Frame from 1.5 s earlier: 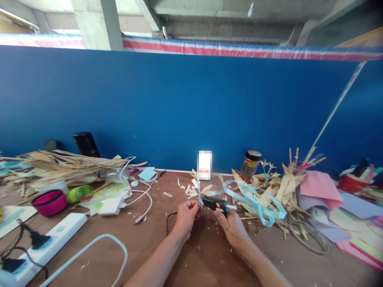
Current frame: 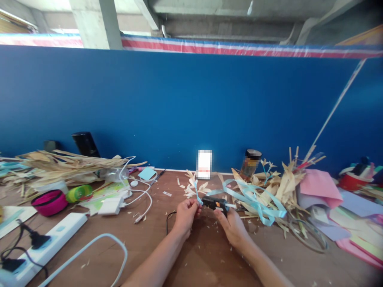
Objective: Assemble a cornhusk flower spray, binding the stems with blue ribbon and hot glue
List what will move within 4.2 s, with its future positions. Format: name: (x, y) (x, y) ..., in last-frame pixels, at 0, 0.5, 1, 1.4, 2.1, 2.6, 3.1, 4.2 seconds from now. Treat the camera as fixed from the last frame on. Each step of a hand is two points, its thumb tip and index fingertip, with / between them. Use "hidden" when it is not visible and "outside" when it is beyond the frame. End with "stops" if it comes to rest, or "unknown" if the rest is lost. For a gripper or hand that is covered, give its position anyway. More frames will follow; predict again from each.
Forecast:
cornhusk flower spray: (196, 188) (196, 188) (196, 188) (197, 188) (198, 189) (197, 189) (196, 188) (191, 182)
black hot glue gun: (214, 204) (214, 204) (212, 205) (214, 204) (214, 204) (214, 204) (212, 206) (226, 225)
right hand: (216, 209)/(214, 210) (215, 210)/(214, 212) (215, 211)/(214, 214) (216, 209)/(214, 211) (216, 209)/(214, 211) (216, 209)/(213, 211) (215, 210)/(213, 211) (229, 220)/(238, 228)

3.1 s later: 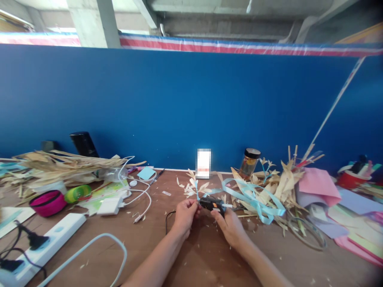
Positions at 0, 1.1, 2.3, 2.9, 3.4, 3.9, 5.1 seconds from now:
cornhusk flower spray: (196, 187) (190, 181) (217, 194) (214, 194) (211, 195) stops
black hot glue gun: (211, 205) (225, 224) (247, 236) stops
left hand: (201, 201)/(201, 205) (195, 195)/(194, 198) (214, 211)/(213, 217) (209, 212)/(211, 219) (208, 210)/(209, 216) (205, 207)/(202, 213) (206, 207)/(207, 213)
right hand: (214, 209)/(212, 210) (228, 219)/(237, 227) (219, 205)/(216, 211) (211, 208)/(211, 211) (214, 208)/(212, 212) (209, 203)/(210, 215) (212, 207)/(208, 211)

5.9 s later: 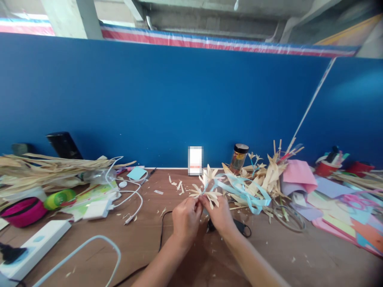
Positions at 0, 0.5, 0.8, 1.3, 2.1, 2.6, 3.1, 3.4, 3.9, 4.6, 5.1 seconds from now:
left hand: (199, 202)/(201, 204) (203, 198)/(205, 197) (203, 201)/(203, 205) (201, 202)/(203, 205) (202, 203)/(203, 205) (205, 203)/(203, 207) (203, 199)/(205, 203) (203, 202)/(203, 204) (202, 201)/(204, 206) (203, 204)/(204, 203) (203, 202)/(200, 209)
right hand: (201, 197)/(201, 203) (208, 193)/(207, 198) (205, 197)/(204, 199) (203, 200)/(201, 201) (203, 199)/(200, 203) (204, 198)/(206, 204) (206, 198)/(209, 204) (204, 199)/(208, 206) (202, 203)/(208, 210) (204, 204)/(204, 209) (203, 203)/(207, 212)

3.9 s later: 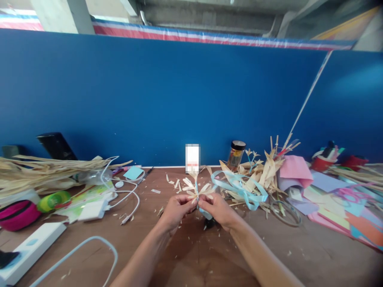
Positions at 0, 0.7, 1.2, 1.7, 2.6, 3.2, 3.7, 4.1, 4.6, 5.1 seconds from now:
left hand: (198, 199)/(200, 204) (199, 202)/(201, 201) (199, 200)/(197, 207) (201, 200)/(200, 204) (200, 204)/(200, 207) (201, 201)/(197, 206) (200, 200)/(202, 200) (201, 203)/(202, 203) (200, 199)/(200, 201) (200, 200)/(203, 196)

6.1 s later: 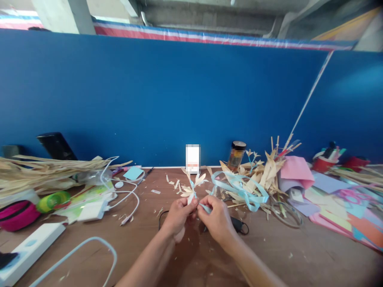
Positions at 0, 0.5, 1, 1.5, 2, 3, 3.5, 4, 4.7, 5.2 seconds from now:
cornhusk flower spray: (193, 186) (191, 184) (193, 183) (179, 180) (178, 180) (176, 181) (185, 180) (187, 186) (195, 190) (189, 189)
black hot glue gun: (236, 225) (236, 225) (236, 225) (236, 225) (236, 225) (259, 227) (238, 184) (229, 190) (221, 194) (218, 190)
light blue ribbon: (236, 187) (236, 188) (236, 188) (234, 188) (234, 184) (233, 195) (228, 201) (244, 192) (242, 192) (240, 191)
left hand: (199, 199)/(199, 205) (197, 197)/(199, 200) (196, 197)/(199, 199) (182, 191)/(183, 190) unknown
right hand: (201, 206)/(200, 209) (199, 204)/(197, 206) (201, 200)/(198, 208) (213, 202)/(213, 206) (244, 177)/(242, 174) (263, 222)/(255, 223) (234, 190)/(236, 189) (212, 198)/(214, 200) (202, 206)/(202, 204) (212, 200)/(214, 198)

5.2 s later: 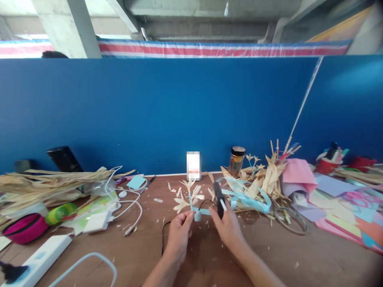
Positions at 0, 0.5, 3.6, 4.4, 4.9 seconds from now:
cornhusk flower spray: (190, 197) (181, 195) hidden (195, 201) (195, 199)
black hot glue gun: (218, 198) (216, 198) hidden (228, 254) (228, 254)
left hand: (195, 212)/(197, 213) (188, 211)/(190, 212) unknown
right hand: (213, 207)/(215, 205) (224, 207)/(223, 200) unknown

